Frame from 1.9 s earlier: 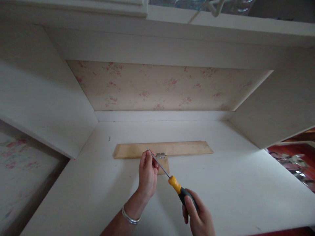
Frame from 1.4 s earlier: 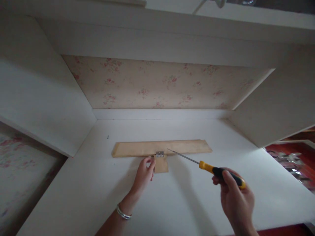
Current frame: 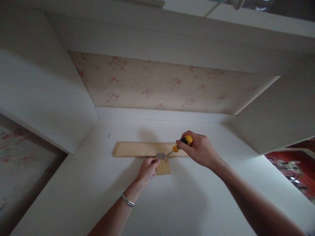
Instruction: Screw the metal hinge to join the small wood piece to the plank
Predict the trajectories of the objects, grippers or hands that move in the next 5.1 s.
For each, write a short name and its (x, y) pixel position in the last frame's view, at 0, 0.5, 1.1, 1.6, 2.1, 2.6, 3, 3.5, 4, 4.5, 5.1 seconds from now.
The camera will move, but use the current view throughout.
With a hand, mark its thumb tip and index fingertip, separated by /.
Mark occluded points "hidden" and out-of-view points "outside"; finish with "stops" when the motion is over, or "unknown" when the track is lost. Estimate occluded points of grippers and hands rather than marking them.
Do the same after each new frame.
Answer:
yellow and black screwdriver: (176, 149) (168, 145) (170, 143) (170, 143) (169, 142) (170, 144) (171, 145) (170, 143) stops
right hand: (179, 141)/(183, 141) (168, 142)/(169, 136) (168, 137)/(171, 131) (167, 136)/(172, 130) (168, 137)/(170, 130) (169, 139)/(172, 131) (170, 140)/(177, 136) (169, 141)/(176, 135) (167, 140)/(171, 133) stops

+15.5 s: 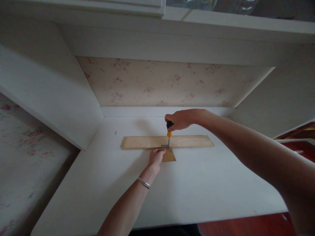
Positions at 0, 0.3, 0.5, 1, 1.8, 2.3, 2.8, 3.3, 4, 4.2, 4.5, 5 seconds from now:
yellow and black screwdriver: (169, 133) (170, 133) (171, 134) (169, 135) (171, 138) (171, 138) (171, 139) (173, 141) (173, 144) (176, 150) (200, 155) (199, 166)
right hand: (167, 131)/(171, 125) (168, 131)/(170, 124) (167, 129)/(175, 125) (167, 134)/(167, 125) (164, 132)/(175, 128) (166, 133)/(175, 128) (165, 133)/(176, 129) (169, 142)/(178, 133) (166, 143)/(180, 142) (177, 143)/(190, 147) (213, 150)/(214, 160) (214, 167)/(212, 173)

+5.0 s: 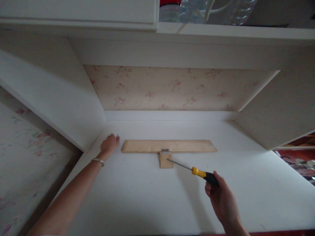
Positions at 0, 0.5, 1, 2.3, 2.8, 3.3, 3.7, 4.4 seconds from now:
yellow and black screwdriver: (199, 172) (195, 175) (176, 167) (174, 175) (189, 155) (178, 138) (171, 137) (162, 134)
small metal screw: (117, 136) (127, 139) (143, 144) (153, 145) (161, 132) (159, 147) (156, 148) (157, 150)
left hand: (119, 137)/(115, 139) (120, 137)/(120, 138) (144, 147)/(145, 149) (155, 148)/(156, 150) (158, 154)/(162, 156) (158, 159)/(159, 158) stops
right hand: (214, 174)/(212, 181) (211, 177)/(207, 186) (189, 176)/(181, 170) (185, 181)/(177, 186) (201, 165)/(197, 159) (184, 128)/(186, 130) (174, 126)/(178, 131) (158, 129)/(165, 123)

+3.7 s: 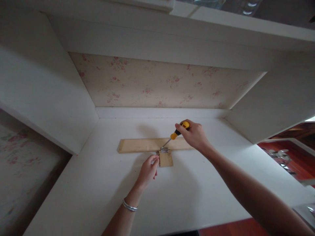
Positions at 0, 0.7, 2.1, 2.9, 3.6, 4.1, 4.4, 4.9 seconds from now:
yellow and black screwdriver: (174, 136) (165, 133) stops
left hand: (159, 159)/(159, 158) (159, 160)/(159, 159) (159, 160)/(160, 159) (156, 159)/(155, 154) (155, 160)/(155, 155) (155, 158)/(153, 150) stops
right hand: (177, 124)/(181, 129) (161, 128)/(167, 122) (164, 133)/(166, 126) stops

